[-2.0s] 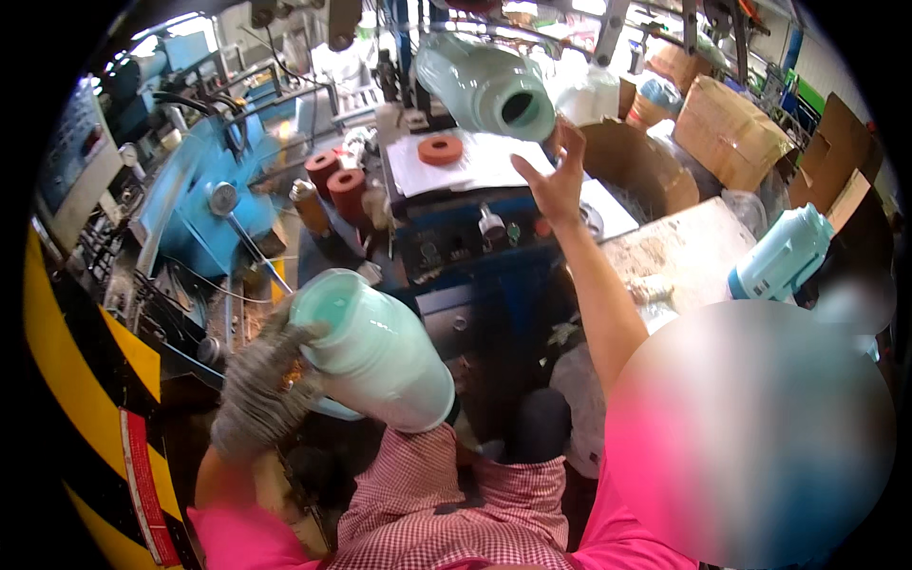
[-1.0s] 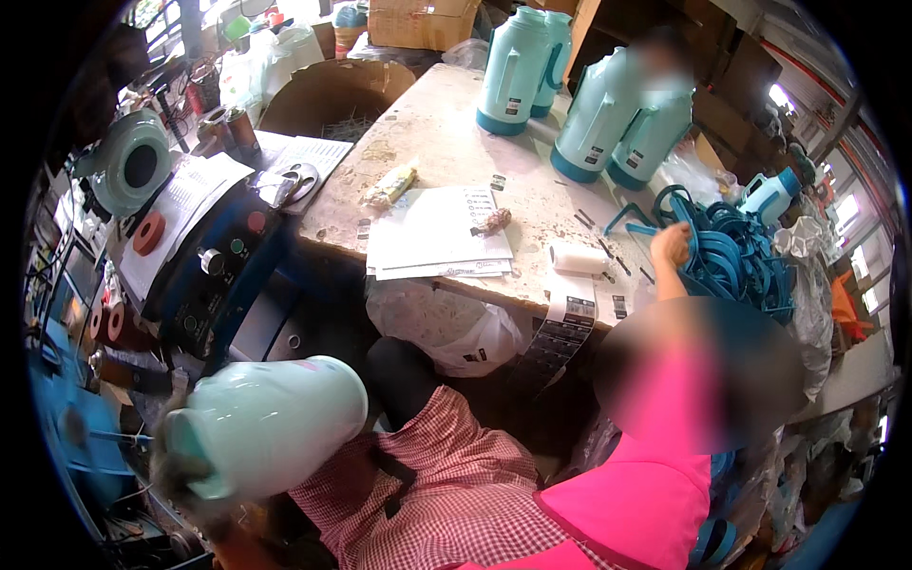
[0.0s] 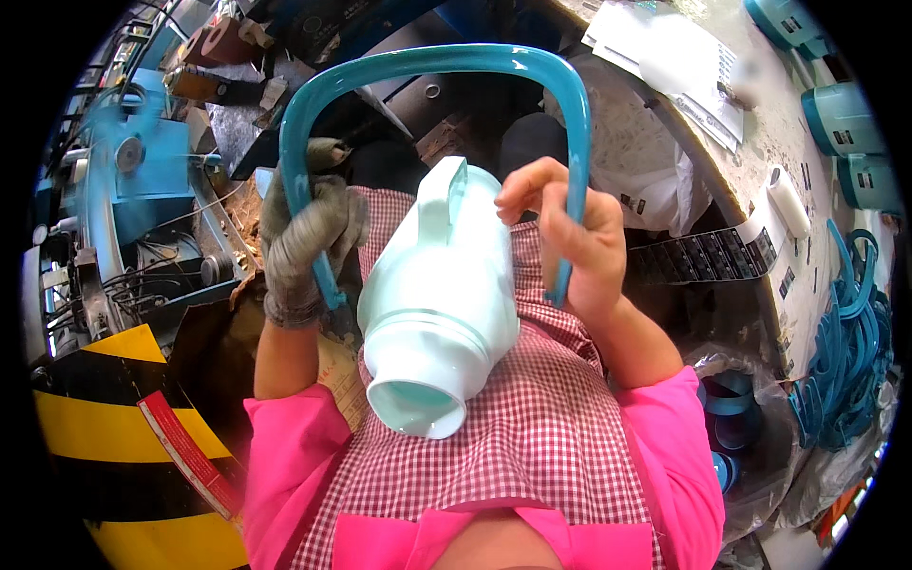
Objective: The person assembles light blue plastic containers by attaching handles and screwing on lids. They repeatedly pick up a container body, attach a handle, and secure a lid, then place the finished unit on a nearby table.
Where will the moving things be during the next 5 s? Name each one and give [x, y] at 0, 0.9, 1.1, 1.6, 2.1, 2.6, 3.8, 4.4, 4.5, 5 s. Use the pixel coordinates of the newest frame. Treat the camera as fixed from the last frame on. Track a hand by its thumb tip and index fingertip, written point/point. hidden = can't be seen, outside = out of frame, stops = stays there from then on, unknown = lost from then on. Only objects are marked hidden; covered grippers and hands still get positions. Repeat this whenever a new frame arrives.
light blue container body with pink print: [439, 296] [467, 314] [461, 309] [379, 133] [653, 297] [469, 187] [343, 215] [294, 209] [268, 211] [224, 242]
teal U-shaped handle: [439, 58] [492, 140] [489, 130] [165, 155] [399, 154] [551, 188] [492, 227] [490, 200] [485, 192] [452, 171]
teal round screw lid: hidden hidden hidden hidden [719, 437] [666, 410] [314, 88] [268, 98] [251, 104] [206, 136]
left hand: [331, 210]/[341, 147] [446, 237]/[441, 200] [424, 235]/[438, 199] [335, 137]/[328, 108] [544, 162]/[552, 131] [332, 61]/[384, 70] [424, 181]/[383, 22] [406, 211]/[352, 67] [399, 222]/[332, 78] [365, 187]/[300, 96]
right hand: [540, 216]/[533, 242] [586, 254]/[584, 279] [604, 248]/[583, 286] [538, 185]/[501, 178] [570, 271]/[595, 265] [674, 410]/[675, 414] [561, 39]/[503, 55] [526, 60]/[463, 57] [475, 60]/[445, 60] [390, 52]/[373, 64]

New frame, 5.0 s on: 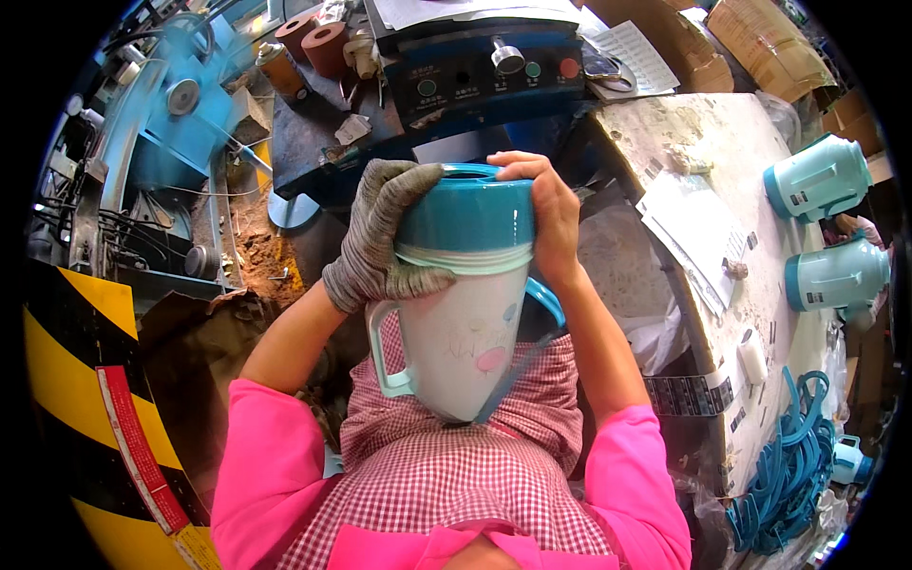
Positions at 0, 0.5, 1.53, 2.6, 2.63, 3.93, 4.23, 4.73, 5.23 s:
light blue container body with pink print: [460, 331] [468, 335] [543, 350] [815, 272] [813, 281] [847, 287] stops
light blue container body: hidden hidden hidden hidden hidden [439, 292] [459, 284] [483, 290] [490, 339]
teal U-shaped handle: [543, 304] [519, 339] [573, 340] hidden hidden hidden hidden hidden hidden
teal round screw lid: [466, 209] [476, 209] [573, 230] [747, 282] [748, 296] [807, 290] stops
left hand: [457, 284]/[440, 172] [481, 264]/[454, 169] [537, 213]/[546, 172] [429, 261]/[436, 244] [394, 260]/[399, 247] [296, 301]/[270, 279] [362, 291]/[309, 263] [313, 240]/[334, 229] [389, 209]/[401, 217]
right hand: [533, 181]/[502, 175] [506, 194]/[498, 178] [591, 250]/[596, 234] [817, 294]/[814, 292] [818, 306]/[819, 303] [581, 307]/[573, 286] [611, 343]/[603, 313] [662, 338]/[615, 322] [497, 325]/[476, 313]

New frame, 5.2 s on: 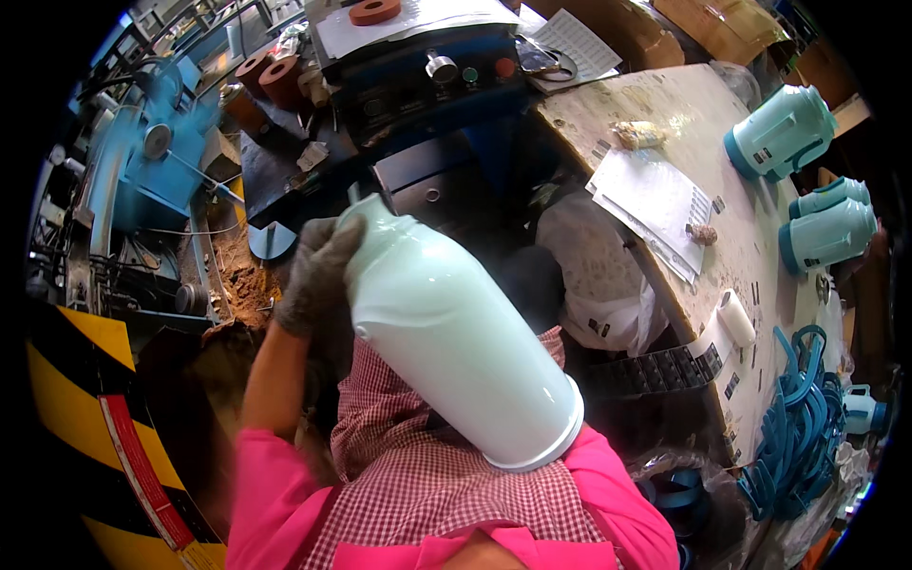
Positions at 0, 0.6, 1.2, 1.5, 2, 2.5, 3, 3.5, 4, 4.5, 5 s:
light blue container body: [456, 335] [295, 270] [358, 269] [474, 298] [480, 320] [524, 364] [450, 313] [469, 298] [469, 298] [445, 297] [446, 292]
translucent white sealing ring: hidden hidden [593, 270] [572, 267] [519, 327] hidden hidden hidden hidden hidden hidden
small brown wrapped paperweight: [701, 234] [701, 234] [701, 234] [701, 234] [701, 234] [701, 234] [710, 245] [691, 308] hidden hidden hidden
left hand: [344, 223]/[357, 230] [199, 251]/[181, 208] [363, 305]/[314, 236] [462, 363]/[519, 262] [447, 381]/[480, 310] [511, 398]/[536, 343] [469, 199]/[464, 172] [671, 281]/[685, 262] [557, 184]/[564, 160] [429, 259]/[423, 226] [433, 260]/[425, 225]
right hand: [458, 319]/[438, 311] [568, 254]/[561, 256] [588, 271]/[591, 271] [573, 331]/[575, 299] [556, 376]/[540, 355] [600, 398]/[589, 383] [699, 241]/[699, 237] [706, 264]/[706, 260] [696, 247]/[706, 257] [475, 285]/[489, 293] [479, 282]/[494, 294]

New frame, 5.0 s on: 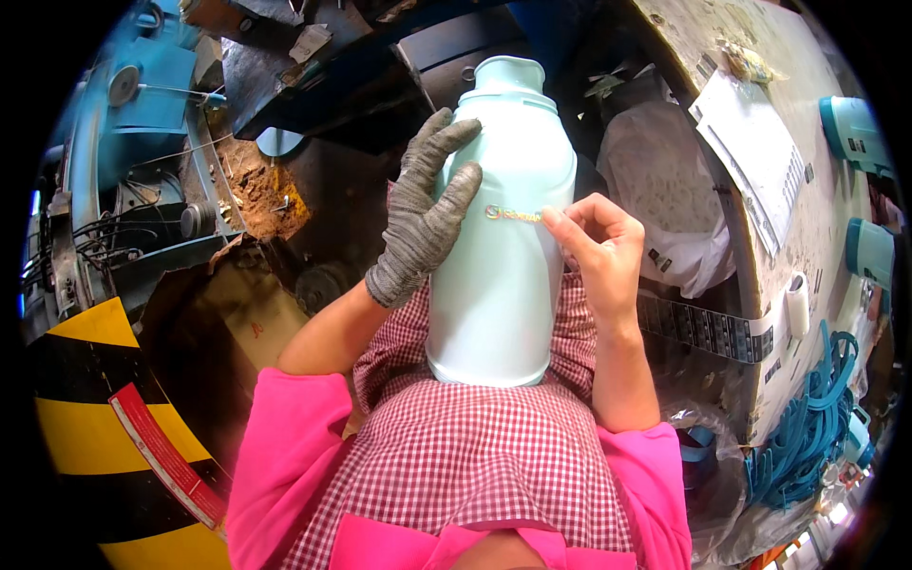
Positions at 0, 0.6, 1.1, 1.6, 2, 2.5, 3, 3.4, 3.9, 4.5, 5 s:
light blue container body with green print: hidden hidden hidden hidden hidden hidden hidden hidden hidden [337, 174] [294, 197]
light blue container body: [502, 231] [509, 247] [484, 248] [494, 229] [488, 222] [491, 225] [489, 235] [576, 256] hidden hidden hidden
gold logo sticker: [514, 215] hidden hidden hidden hidden hidden hidden hidden hidden hidden [312, 210]
small black label sticker: hidden hidden hidden [763, 317] [765, 317] [524, 324] [513, 326] [513, 371] hidden hidden hidden
left hand: [484, 179]/[472, 127] [555, 205]/[574, 133] [516, 71]/[488, 71] [506, 55]/[508, 67] [495, 62]/[514, 70] [509, 71]/[511, 78] [510, 73]/[517, 87] [661, 56]/[638, 37] unknown
right hand: [547, 215]/[563, 232] [764, 163]/[768, 177] [761, 326]/[771, 321] [762, 319]/[771, 315] [762, 327]/[768, 325] [527, 309]/[531, 305] [511, 318]/[542, 295] [716, 162]/[690, 90] unknown

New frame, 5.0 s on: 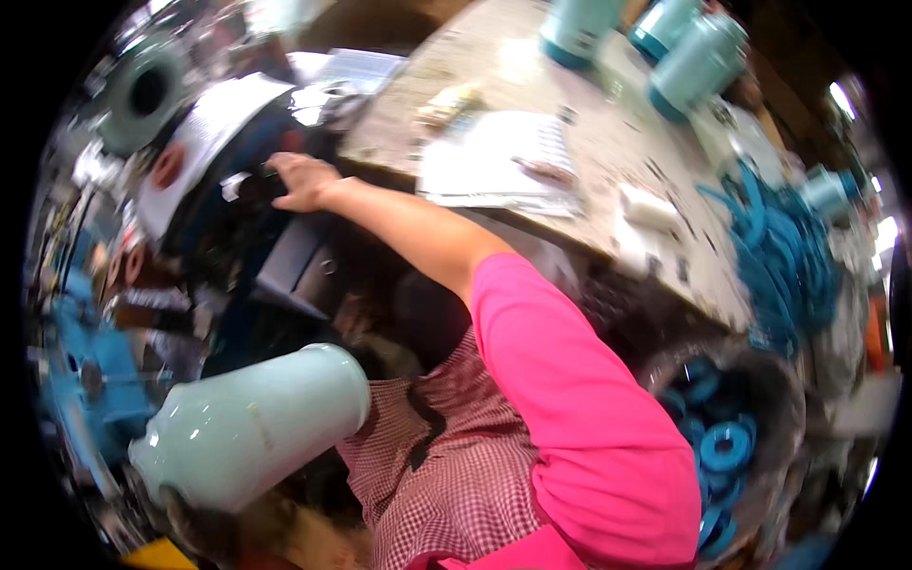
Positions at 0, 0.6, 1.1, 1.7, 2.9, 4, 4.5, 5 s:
light blue container body with green print: [252, 425] [652, 416] [618, 415] [636, 430] [453, 428] [525, 362] [391, 379] [374, 382]
teal U-shaped handle: hidden hidden [779, 322] [817, 281] [388, 317] hidden [425, 329] [440, 351]
teal round screw lid: hidden hidden hidden hidden hidden hidden [682, 388] [401, 233]
left hand: [159, 487]/[150, 464] [304, 467]/[289, 457] [394, 502]/[365, 474] [412, 509]/[394, 486] [382, 443]/[385, 418] [308, 307]/[313, 261] [262, 271]/[291, 274] [298, 311]/[293, 235]
right hand: [286, 204]/[281, 165] [751, 227]/[752, 229] [778, 314]/[772, 327] [797, 251]/[798, 260] [502, 344]/[506, 386] [545, 387]/[561, 357] [665, 402]/[674, 387] [445, 300]/[451, 230]

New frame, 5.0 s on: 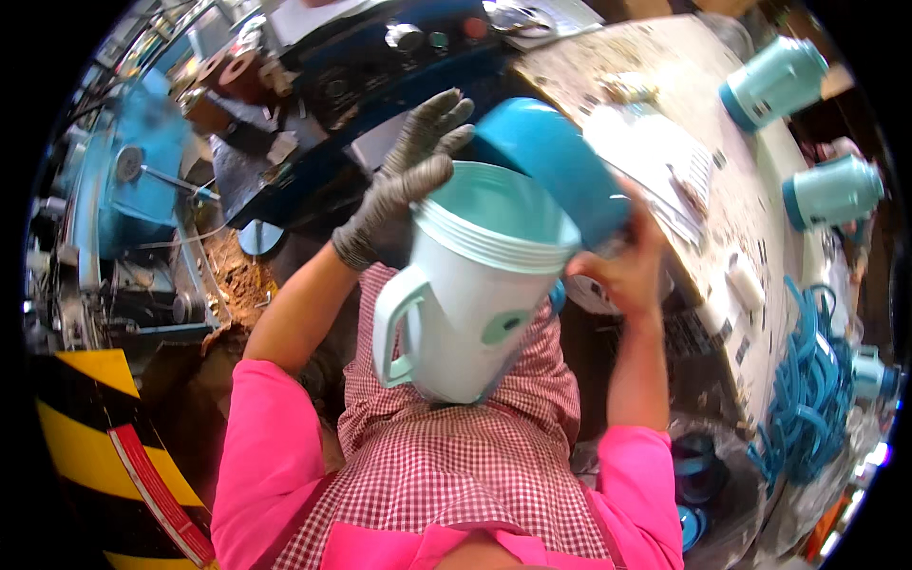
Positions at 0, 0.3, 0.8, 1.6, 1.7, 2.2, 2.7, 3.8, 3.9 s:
light blue container body with green print: [477, 292] [463, 314] [460, 336] [433, 308] [435, 302] [434, 304] [436, 306] [874, 222] [874, 222]
light blue container body: hidden hidden hidden hidden hidden hidden hidden [593, 154] [630, 119]
teal U-shaped handle: [554, 296] [507, 287] [496, 305] [485, 331] [486, 324] [481, 320] [489, 308] hidden hidden
teal round screw lid: [553, 168] [474, 184] [471, 210] [428, 188] [430, 179] [422, 182] [420, 188] [863, 255] [863, 255]
left hand: [439, 176]/[455, 106] [391, 245]/[405, 104] [404, 311]/[412, 160] [438, 243]/[402, 157] [446, 229]/[412, 148] [443, 213]/[409, 148] [439, 215]/[415, 150] [459, 97]/[486, 73] [465, 100]/[488, 66]
right hand: [584, 250]/[616, 192] [541, 201]/[510, 157] [589, 249]/[507, 169] [457, 170]/[465, 155] [472, 151]/[462, 153] [464, 145]/[454, 151] [457, 145]/[450, 152] [676, 258]/[697, 236] [707, 240]/[729, 219]

